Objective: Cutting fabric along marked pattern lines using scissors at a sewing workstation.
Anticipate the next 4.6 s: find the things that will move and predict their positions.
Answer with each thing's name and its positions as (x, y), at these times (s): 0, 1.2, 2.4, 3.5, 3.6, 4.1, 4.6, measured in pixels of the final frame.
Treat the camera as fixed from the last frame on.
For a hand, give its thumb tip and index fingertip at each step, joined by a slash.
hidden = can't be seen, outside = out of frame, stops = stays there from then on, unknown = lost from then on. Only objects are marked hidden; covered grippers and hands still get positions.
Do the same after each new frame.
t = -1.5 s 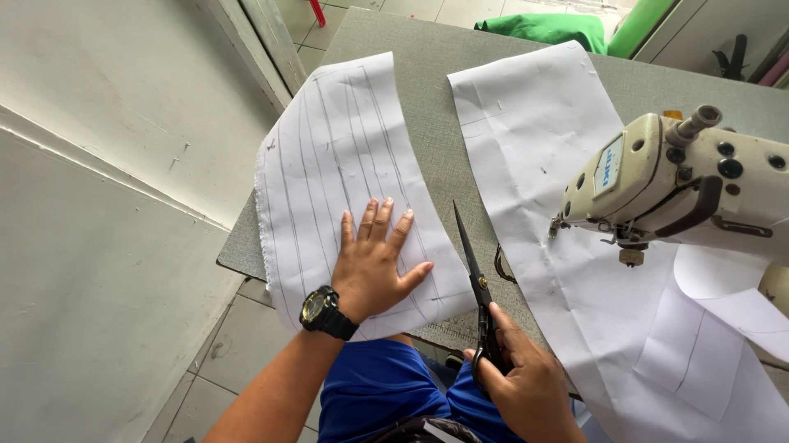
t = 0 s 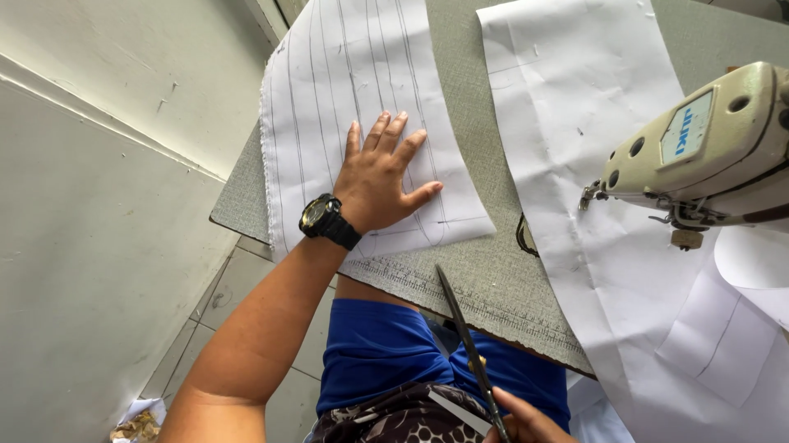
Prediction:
black tailor's scissors: (476, 359) (485, 354) (512, 363) (503, 375) (503, 376) (497, 349) (474, 322)
white fabric panel with pattern lines: (357, 117) (360, 140) (364, 141) (368, 139) (368, 143) (366, 116) (375, 115)
left hand: (439, 185)/(420, 131) (448, 216)/(424, 149) (446, 213)/(422, 146) (449, 224)/(426, 156) (449, 225)/(426, 157) (457, 213)/(429, 145) (466, 198)/(439, 137)
right hand: outside/(495, 389) outside/(502, 383) outside/(525, 396) outside/(493, 420) outside/(494, 419) (466, 426)/(485, 385) (454, 397)/(459, 370)

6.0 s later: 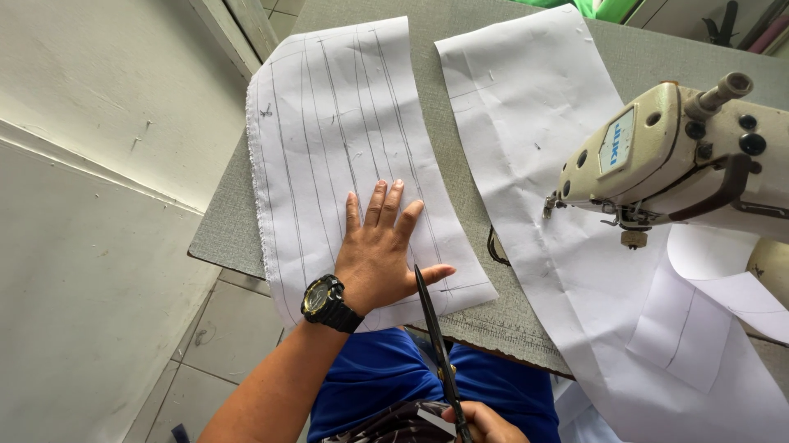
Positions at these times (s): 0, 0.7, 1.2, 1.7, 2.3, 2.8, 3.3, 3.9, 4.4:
black tailor's scissors: (443, 361) (443, 362) (442, 354) (450, 354) (485, 381) (501, 393) (491, 385) (505, 384) (487, 392)
white fabric panel with pattern lines: (351, 172) (352, 170) (353, 174) (353, 172) (340, 168) (345, 163) (347, 171) (352, 186) (357, 199)
left hand: (450, 272)/(416, 201) (451, 274)/(418, 201) (452, 275)/(418, 204) (451, 275)/(417, 204) (438, 248)/(406, 188) (427, 221)/(402, 167) (431, 232)/(406, 177) (439, 256)/(410, 189) (445, 264)/(417, 201)
right hand: (454, 429)/(443, 413) (450, 435)/(460, 365) (456, 429)/(454, 375) (458, 442)/(465, 380) outside/(501, 410) outside/(522, 421) outside/(508, 411) outside/(520, 411) outside/(504, 419)

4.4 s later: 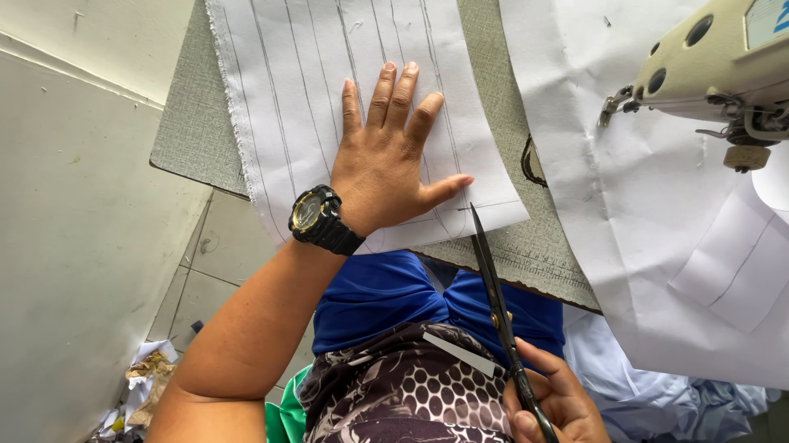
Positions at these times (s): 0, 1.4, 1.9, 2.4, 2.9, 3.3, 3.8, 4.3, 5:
black tailor's scissors: (501, 317) (498, 324) (491, 319) (492, 318) (489, 313) (486, 307) (483, 300) (482, 294) (486, 289)
white fabric panel with pattern lines: (357, 89) (371, 96) (369, 101) (368, 101) (372, 104) (372, 109) (376, 116) (378, 123) (374, 111)
left hand: (466, 178)/(436, 94) (437, 157)/(408, 77) (435, 158)/(405, 77) (437, 157)/(406, 77) (438, 166)/(409, 86) (442, 175)/(414, 95) (429, 173)/(419, 112) (432, 188)/(423, 128) (415, 126)/(411, 74)
right hand: (517, 416)/(515, 343) (512, 429)/(516, 352) (505, 418)/(509, 345) (503, 415)/(507, 344) (502, 411)/(505, 338) (492, 404)/(498, 331) (488, 395)/(495, 323) (485, 386)/(492, 315) (488, 385)/(497, 316)

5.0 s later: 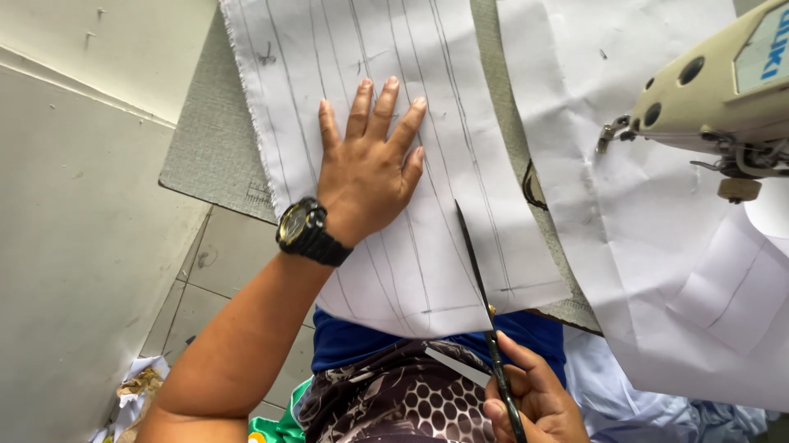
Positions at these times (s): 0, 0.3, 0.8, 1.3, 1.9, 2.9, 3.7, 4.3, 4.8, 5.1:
black tailor's scissors: (488, 311) (488, 308) (487, 305) (486, 300) (488, 296) (486, 291) (484, 265) (477, 258) (471, 241) (465, 219)
white fabric panel with pattern lines: (382, 135) (383, 141) (384, 154) (389, 172) (393, 191) (393, 213) (397, 233) (394, 242) (393, 250) (388, 248)
left hand: (421, 151)/(419, 101) (424, 159)/(423, 110) (432, 185)/(430, 133) (438, 204)/(437, 153) (443, 211)/(441, 164) (421, 166)/(421, 122) (430, 191)/(430, 144) (424, 201)/(421, 152) (425, 210)/(421, 161) (423, 213)/(422, 162)
right hand: (490, 410)/(499, 339) (488, 401)/(497, 332) (487, 398)/(497, 332) (487, 394)/(498, 329) (488, 387)/(496, 321) (489, 385)/(495, 317) (492, 355)/(490, 292) (485, 349)/(482, 284) (477, 330)/(476, 264) (466, 300)/(470, 242)

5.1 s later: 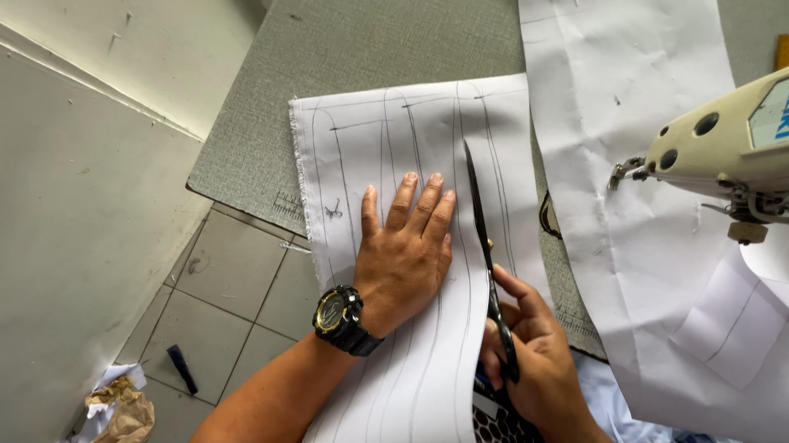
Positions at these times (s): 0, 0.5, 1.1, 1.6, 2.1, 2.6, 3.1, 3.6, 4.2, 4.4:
black tailor's scissors: (486, 246) (482, 226) (481, 210) (483, 192) (486, 224) (463, 30) (539, 230) (624, 272) (575, 300) (577, 296)
white fabric panel with pattern lines: (413, 271) (409, 271) (405, 272) (393, 276) (391, 255) (398, 271) (430, 148) (452, 169) stops
narrow white fabric strip: hidden hidden hidden (524, 198) (521, 198) (522, 118) (527, 128) (531, 127) (584, 99) (603, 159)
left hand: (447, 239)/(449, 190) (447, 246)/(450, 197) (453, 251)/(454, 203) (450, 254)/(452, 208) (452, 246)/(428, 174) (453, 244)/(427, 176) (492, 168)/(482, 92) (533, 282)/(544, 206) (563, 216)/(586, 182) (580, 245)/(586, 212)
right hand: (485, 326)/(489, 268) (482, 304)/(487, 251) (478, 281)/(484, 232) (481, 255)/(486, 207) (488, 290)/(505, 242) (474, 128)/(480, 58) (526, 312)/(556, 259) (570, 353)/(625, 304) (537, 384)/(591, 337) (537, 383)/(591, 335)

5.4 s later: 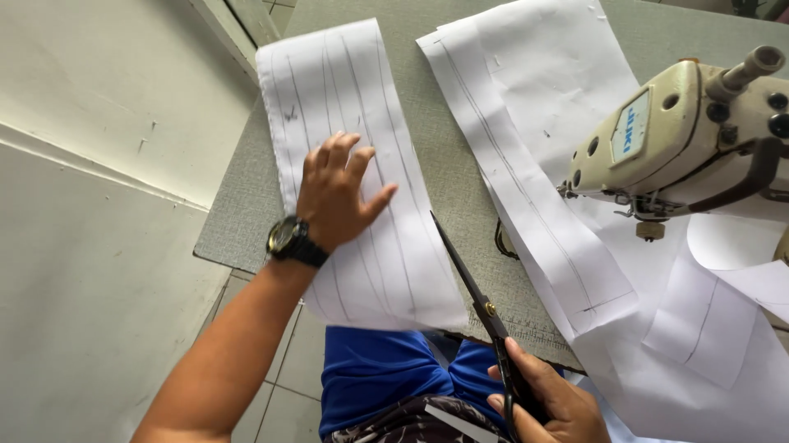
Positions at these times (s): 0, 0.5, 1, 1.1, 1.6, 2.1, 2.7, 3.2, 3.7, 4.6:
black tailor's scissors: (486, 310) (514, 372) (505, 381) (503, 383) (489, 371) (488, 371) (487, 367) (483, 367) (478, 355) (479, 346)
white fabric panel with pattern lines: (349, 178) (330, 168) (347, 167) (349, 175) (348, 193) (347, 193) (351, 194) (350, 199) (353, 208) (353, 216)
left hand: (391, 186)/(371, 151) (400, 208)/(370, 160) (410, 226)/(378, 147) (411, 237)/(380, 156) (413, 256)/(383, 173) (413, 257)/(383, 173) (418, 268)/(388, 183) (420, 276)/(388, 191) (424, 279)/(395, 208) (423, 282)/(399, 226)
right hand: (498, 411)/(508, 347) (548, 403)/outside unknown

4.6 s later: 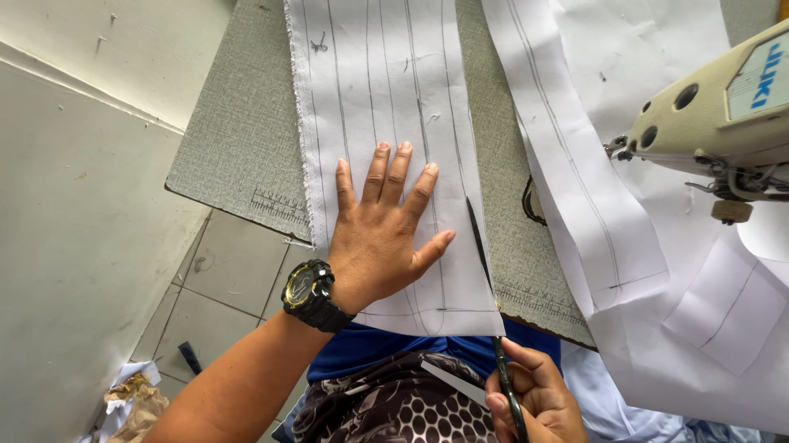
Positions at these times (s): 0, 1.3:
white fabric panel with pattern lines: (387, 148) (389, 172)
left hand: (449, 234)/(428, 167) (447, 207)/(440, 158)
right hand: (494, 402)/(503, 345) (488, 386)/(500, 332)

